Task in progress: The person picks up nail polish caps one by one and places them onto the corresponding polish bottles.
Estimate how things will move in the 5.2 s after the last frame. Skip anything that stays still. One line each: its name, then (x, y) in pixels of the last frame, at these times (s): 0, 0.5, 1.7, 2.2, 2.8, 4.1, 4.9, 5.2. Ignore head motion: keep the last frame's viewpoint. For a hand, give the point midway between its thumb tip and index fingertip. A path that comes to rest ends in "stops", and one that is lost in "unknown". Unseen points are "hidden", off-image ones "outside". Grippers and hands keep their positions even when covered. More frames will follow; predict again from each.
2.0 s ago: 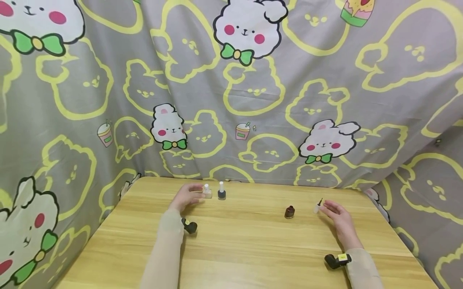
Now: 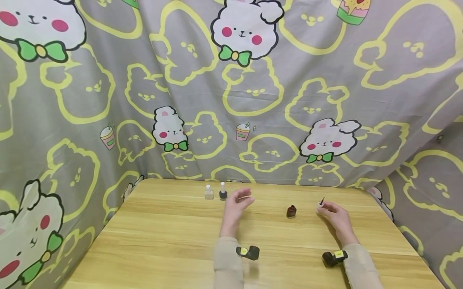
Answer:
dark red nail polish bottle: (291, 212) (291, 212) (291, 211) (291, 210) (290, 209) (272, 203) stops
white nail polish brush cap: (320, 207) (321, 207) (321, 203) (320, 200) (317, 201) (301, 202) (296, 202) (296, 203)
left hand: (252, 195) (278, 201) (293, 211) (295, 212) (294, 212) (276, 205) stops
right hand: (321, 207) (322, 207) (322, 204) (321, 201) (318, 200) (302, 202) (296, 203) (296, 203)

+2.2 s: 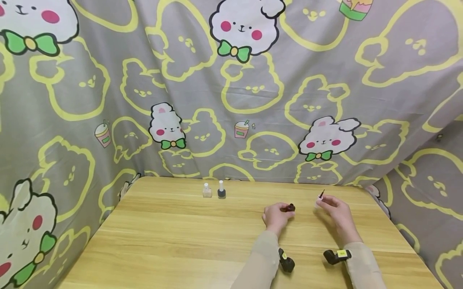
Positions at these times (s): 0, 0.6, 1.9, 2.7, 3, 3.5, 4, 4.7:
dark red nail polish bottle: (289, 209) (288, 208) (270, 202) stops
white nail polish brush cap: (319, 199) (317, 200) (300, 201) (296, 201) stops
left hand: (294, 211) (293, 211) (275, 204) stops
right hand: (320, 200) (317, 198) (301, 201) (295, 202) stops

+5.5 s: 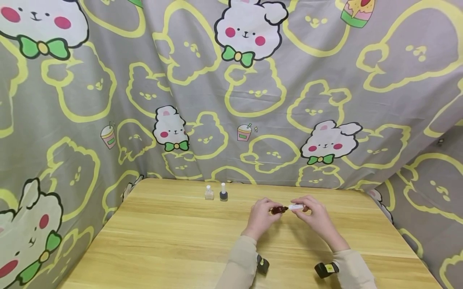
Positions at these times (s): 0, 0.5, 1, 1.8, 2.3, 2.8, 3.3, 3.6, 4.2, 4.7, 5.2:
white nail polish brush cap: (295, 207) (293, 208) (292, 209) (286, 201) (290, 207) (291, 207) (291, 207) (289, 204) (290, 207) stops
left hand: (284, 212) (286, 213) (287, 215) (285, 212) (289, 217) stops
right hand: (294, 208) (293, 208) (293, 210) (298, 199) (292, 202) (294, 206) (294, 206) (295, 199) (293, 202) (295, 207) (295, 203)

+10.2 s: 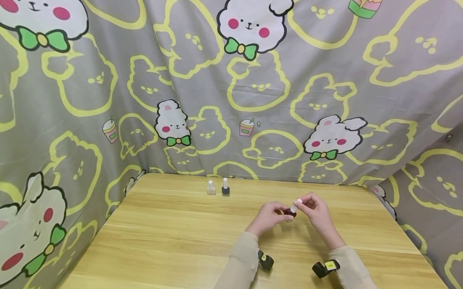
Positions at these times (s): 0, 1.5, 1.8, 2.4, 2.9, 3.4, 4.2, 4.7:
dark red nail polish bottle: (290, 213) (270, 203) (262, 200) (252, 196) (249, 194) stops
white nail polish brush cap: (296, 206) (275, 197) (267, 194) (255, 191) (252, 189) (249, 187) (247, 185) (248, 184)
left hand: (295, 216) (274, 205) (266, 203) (256, 198) (251, 196) (250, 196) (248, 194) (245, 192)
right hand: (299, 204) (299, 199) (300, 199) (304, 198) (305, 199) (312, 203) (314, 207) (315, 208)

